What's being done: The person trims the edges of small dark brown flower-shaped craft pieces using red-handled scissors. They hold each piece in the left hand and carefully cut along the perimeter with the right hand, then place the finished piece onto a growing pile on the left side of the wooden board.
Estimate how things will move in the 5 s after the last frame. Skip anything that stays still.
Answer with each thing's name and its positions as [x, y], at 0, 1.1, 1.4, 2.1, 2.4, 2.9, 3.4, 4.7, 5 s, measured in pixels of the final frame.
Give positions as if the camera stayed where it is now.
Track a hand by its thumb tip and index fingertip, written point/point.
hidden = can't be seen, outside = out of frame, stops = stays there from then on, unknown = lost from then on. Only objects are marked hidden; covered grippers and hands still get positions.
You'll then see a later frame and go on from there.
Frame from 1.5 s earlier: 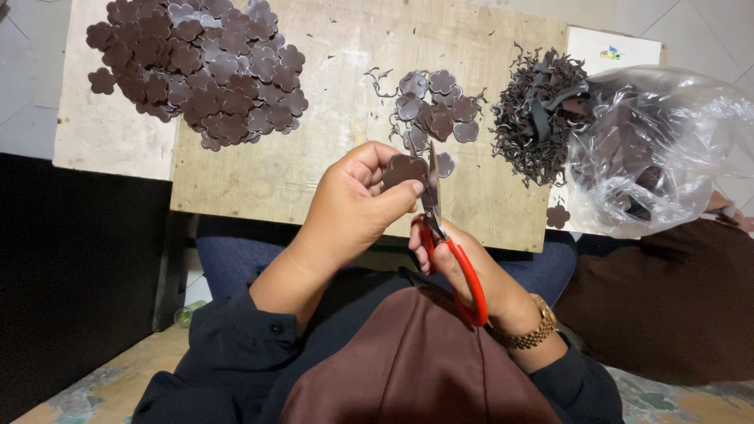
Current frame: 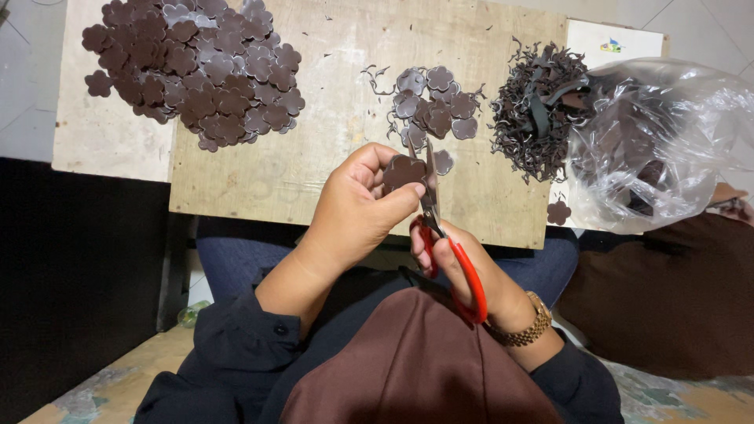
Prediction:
left hand: [417, 188]/[411, 169] [414, 181]/[409, 170] [416, 180]/[410, 168] [412, 179]/[406, 165] [409, 176]/[403, 166] [410, 176]/[401, 165] [411, 179]/[401, 166] [417, 191]/[410, 188] [420, 181]/[415, 180]
right hand: [442, 241]/[415, 254] [444, 239]/[416, 256] [445, 246]/[410, 255] [447, 241]/[421, 257] [446, 242]/[422, 258] [442, 237]/[422, 254] [439, 240]/[420, 254] [442, 250]/[406, 252] [448, 242]/[402, 237]

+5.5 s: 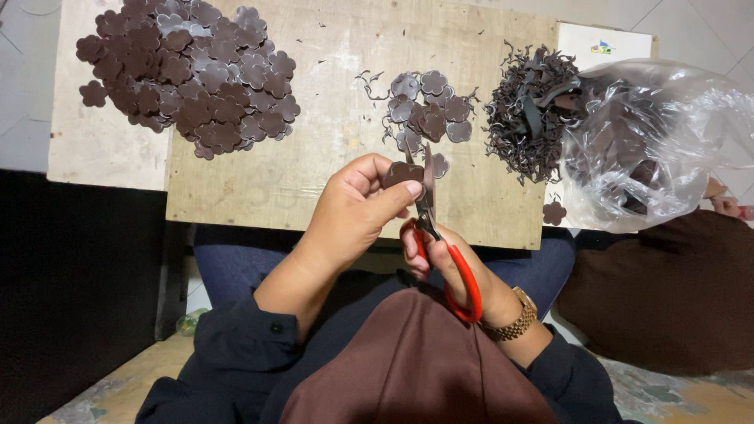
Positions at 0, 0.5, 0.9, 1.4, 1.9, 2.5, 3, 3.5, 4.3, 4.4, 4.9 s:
red-handled scissors: [429, 230] [431, 229] [431, 228] [431, 228] [432, 225] [434, 218] [453, 213] [449, 211] [449, 211] [446, 212] [456, 208]
dark brown flower-shaped piece: [404, 179] [410, 187] [405, 184] [404, 182] [407, 181] [395, 176] [388, 185] hidden hidden hidden [430, 174]
left hand: [412, 186]/[406, 186] [418, 193]/[413, 190] [413, 189]/[408, 190] [412, 187]/[411, 185] [416, 187]/[409, 186] [401, 180]/[403, 173] [391, 198]/[401, 195] unknown
right hand: [440, 242]/[410, 257] [443, 243]/[404, 246] [444, 240]/[405, 248] [443, 242]/[417, 256] [442, 237]/[419, 252] [431, 231]/[410, 239] [429, 233]/[419, 231] [423, 235]/[419, 234] [425, 235]/[422, 236] [422, 236]/[420, 236] [432, 218]/[428, 227]

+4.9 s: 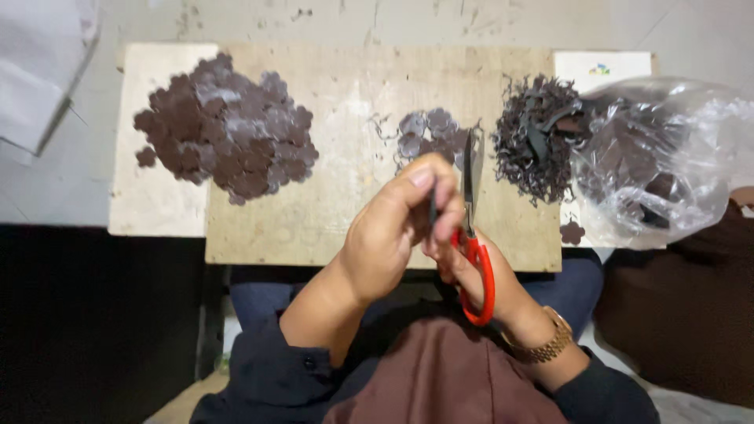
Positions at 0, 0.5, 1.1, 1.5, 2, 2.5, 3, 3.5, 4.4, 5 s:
red-handled scissors: [470, 233] [468, 214] [450, 234] stops
dark brown flower-shaped piece: [432, 205] [425, 160] [422, 171] [422, 175] [423, 174] [424, 172] [422, 173] [415, 173] stops
left hand: [419, 171]/[446, 204] [423, 168]/[424, 156] [420, 176]/[420, 172] [428, 182]/[419, 174] [430, 180]/[416, 174] [431, 180]/[417, 175] [427, 182]/[413, 174] [420, 182]/[404, 171] [416, 188]/[407, 177] [413, 181]/[403, 171]
right hand: [447, 244]/[444, 253] [438, 237]/[440, 224] [444, 260]/[422, 241] [448, 260]/[419, 238] [450, 255]/[416, 247] [457, 248]/[425, 258] [458, 247]/[433, 263] [454, 249]/[441, 269] stops

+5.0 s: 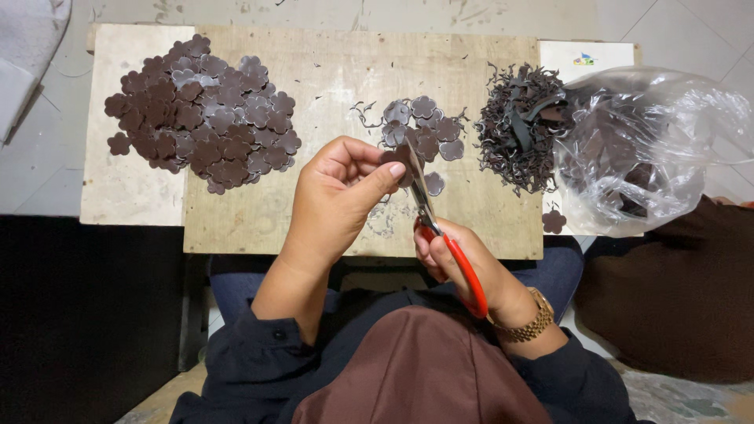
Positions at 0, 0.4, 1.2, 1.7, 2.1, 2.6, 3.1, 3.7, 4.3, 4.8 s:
dark brown flower-shaped piece: [397, 165] [398, 164] [402, 171] [402, 177] [404, 175] [411, 184] [426, 190] [428, 189] [422, 189] [415, 187]
left hand: [396, 169]/[386, 159] [394, 169]/[384, 161] [400, 175]/[393, 169] [405, 183]/[396, 177] [407, 181]/[398, 176] [414, 187]/[410, 185] [422, 191]/[418, 191] [426, 190]/[423, 193] [417, 180]/[416, 180] [411, 179]/[411, 176]
right hand: [436, 241]/[426, 258] [433, 240]/[426, 255] [440, 245]/[424, 258] [441, 251]/[415, 256] [439, 245]/[420, 257] [451, 256]/[405, 248] [454, 247]/[412, 246] [448, 239]/[421, 249] [447, 245]/[409, 242] [441, 239]/[423, 255]

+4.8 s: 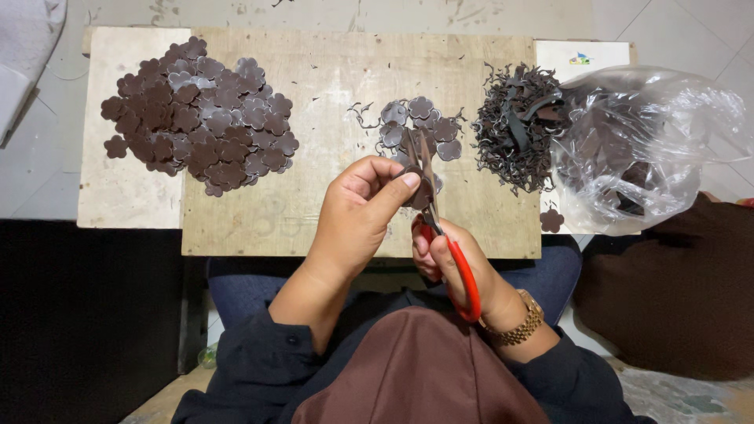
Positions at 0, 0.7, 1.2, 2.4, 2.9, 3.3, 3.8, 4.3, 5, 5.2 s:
dark brown flower-shaped piece: [412, 187] [394, 181] [396, 184] [386, 178] [395, 174] [394, 175] [391, 171] [390, 174] stops
left hand: [408, 180]/[408, 177] [398, 176]/[400, 178] [405, 177]/[403, 183] [395, 184]/[386, 159] [400, 177]/[403, 182] [401, 179]/[399, 186] [397, 177]/[397, 182] [398, 184]/[396, 191] stops

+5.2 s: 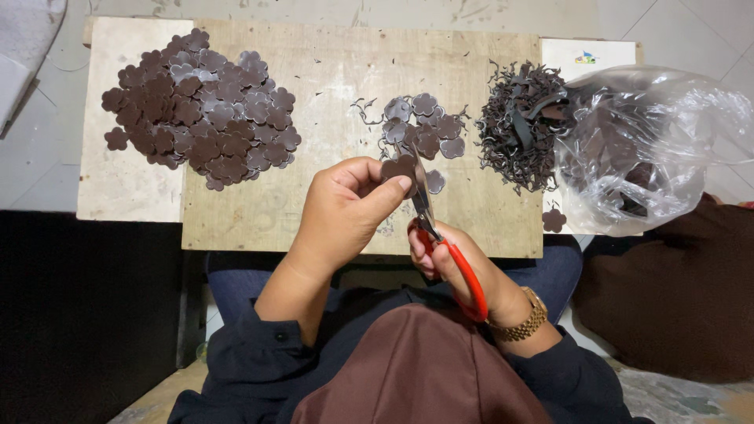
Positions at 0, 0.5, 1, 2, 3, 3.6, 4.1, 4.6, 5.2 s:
red-handled scissors: [429, 230] [429, 230] [434, 226] [439, 225] [474, 216] [510, 198] [507, 193] [507, 192] [505, 185]
dark brown flower-shaped piece: [398, 173] [399, 175] [410, 183] [417, 189] [272, 131] hidden hidden hidden hidden
left hand: [403, 180]/[403, 187] [404, 183]/[402, 178] [414, 188]/[412, 184] [416, 187]/[413, 188] [287, 145]/[272, 135] [408, 225]/[358, 160] [420, 186]/[370, 101] [437, 194]/[431, 157] [431, 192]/[419, 180]
right hand: [438, 247]/[420, 258] [440, 249]/[419, 258] [448, 247]/[406, 249] [447, 238]/[411, 240] [459, 226]/[464, 241] [489, 207]/[488, 218] [483, 194]/[479, 213] [480, 196]/[477, 211] [480, 187]/[479, 207]

